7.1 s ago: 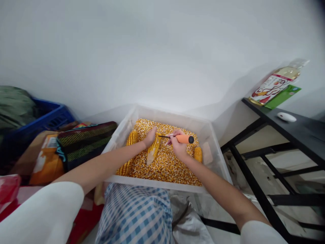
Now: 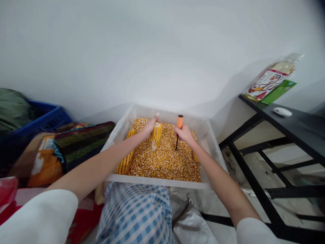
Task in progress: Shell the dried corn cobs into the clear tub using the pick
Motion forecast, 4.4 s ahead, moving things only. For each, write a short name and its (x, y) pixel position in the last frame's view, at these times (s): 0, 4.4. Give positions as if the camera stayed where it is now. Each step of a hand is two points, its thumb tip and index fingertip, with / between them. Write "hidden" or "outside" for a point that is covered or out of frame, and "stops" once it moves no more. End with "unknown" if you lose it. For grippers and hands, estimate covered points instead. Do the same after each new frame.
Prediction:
orange-handled pick: (179, 130) (163, 142)
right hand: (173, 128)/(176, 131) (170, 147)/(170, 145)

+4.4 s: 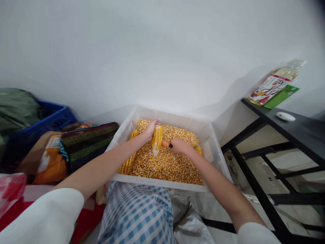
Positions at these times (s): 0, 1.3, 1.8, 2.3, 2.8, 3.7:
orange-handled pick: (165, 144) (184, 130) (183, 130) (188, 125) (187, 126) (186, 128)
dried corn cob with bare tip: (157, 139) (159, 142) (157, 147) (159, 148) (158, 148) hidden
left hand: (160, 120)/(163, 124) (165, 122)/(167, 130) (162, 124)/(164, 132) (166, 128)/(169, 137) (166, 128)/(169, 137) unknown
right hand: (172, 149)/(172, 147) (175, 131)/(179, 128) (176, 130)/(178, 129) (185, 122)/(186, 124) (183, 124)/(184, 126) (188, 123)/(184, 127)

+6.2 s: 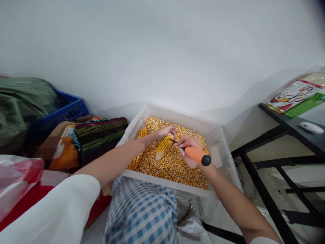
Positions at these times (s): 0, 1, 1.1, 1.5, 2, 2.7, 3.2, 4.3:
orange-handled pick: (191, 151) (191, 132) (195, 131) (192, 138) (186, 138) (186, 141) (192, 134) (201, 127)
left hand: (175, 128)/(175, 137) (184, 135)/(185, 145) (183, 134)/(183, 145) (173, 126)/(173, 136) (171, 126)/(173, 135) (169, 124)/(173, 132) (170, 125)/(172, 134) (177, 129)/(176, 139)
right hand: (178, 151)/(181, 151) (187, 134)/(187, 137) (189, 133)/(189, 135) (184, 138)/(186, 136) (180, 140)/(181, 138) (178, 142)/(179, 138) (186, 133)/(187, 132) (202, 123)/(198, 127)

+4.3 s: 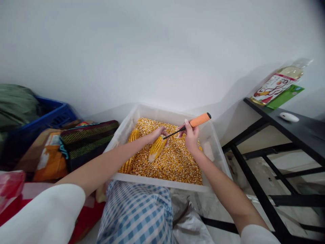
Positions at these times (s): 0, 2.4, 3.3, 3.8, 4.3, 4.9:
orange-handled pick: (189, 125) (178, 134) (182, 128) (180, 134) (180, 132) (179, 135)
right hand: (189, 121)/(186, 125) (172, 134)/(171, 134) (178, 127)/(178, 128) (173, 135)/(174, 134) (172, 136)/(172, 136) (171, 138)/(172, 136)

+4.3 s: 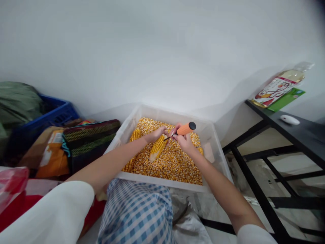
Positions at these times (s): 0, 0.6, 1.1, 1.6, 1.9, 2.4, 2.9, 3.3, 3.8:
orange-handled pick: (181, 131) (180, 135) (175, 140) (181, 131) (183, 133) (181, 132) (185, 124) (185, 125) (185, 128)
right hand: (173, 136)/(173, 136) (173, 137)/(174, 136) (171, 145)/(168, 143) (174, 137)/(175, 136) (175, 136)/(177, 135) (173, 135)/(174, 133) (179, 124)/(180, 128) (182, 123)/(179, 129) (184, 123)/(181, 129)

